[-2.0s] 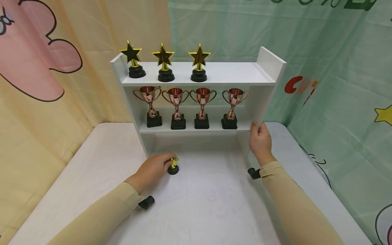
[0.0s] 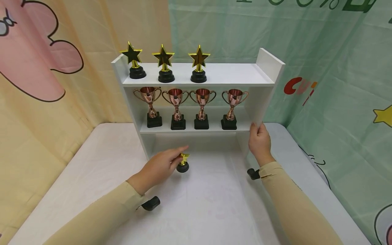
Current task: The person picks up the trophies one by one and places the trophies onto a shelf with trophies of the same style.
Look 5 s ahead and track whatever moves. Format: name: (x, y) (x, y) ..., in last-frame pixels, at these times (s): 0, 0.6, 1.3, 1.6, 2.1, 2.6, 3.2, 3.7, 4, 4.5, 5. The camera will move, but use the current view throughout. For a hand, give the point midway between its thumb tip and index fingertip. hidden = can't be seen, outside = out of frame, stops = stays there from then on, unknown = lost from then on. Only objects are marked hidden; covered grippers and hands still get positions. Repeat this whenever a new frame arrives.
gold star trophy with round black base: (183, 163) (192, 154) (203, 139) (208, 132) (215, 115) (221, 102) (226, 88) (228, 78) (230, 75) (231, 72) (233, 70)
left hand: (184, 154) (194, 145) (205, 127) (211, 118) (220, 100) (227, 85) (232, 69) (234, 59) (235, 56) (236, 52) (237, 49)

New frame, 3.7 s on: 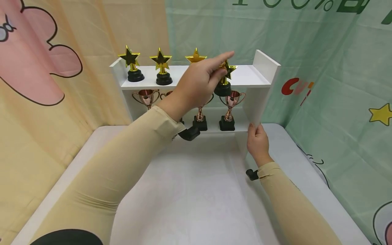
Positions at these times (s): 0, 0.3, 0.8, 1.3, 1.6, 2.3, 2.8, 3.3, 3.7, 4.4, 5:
gold star trophy with round black base: (225, 80) (226, 76) (228, 74) (229, 71) (230, 70) stops
left hand: (230, 61) (230, 58) (232, 54) (233, 51) (233, 52) (233, 53) (233, 52) stops

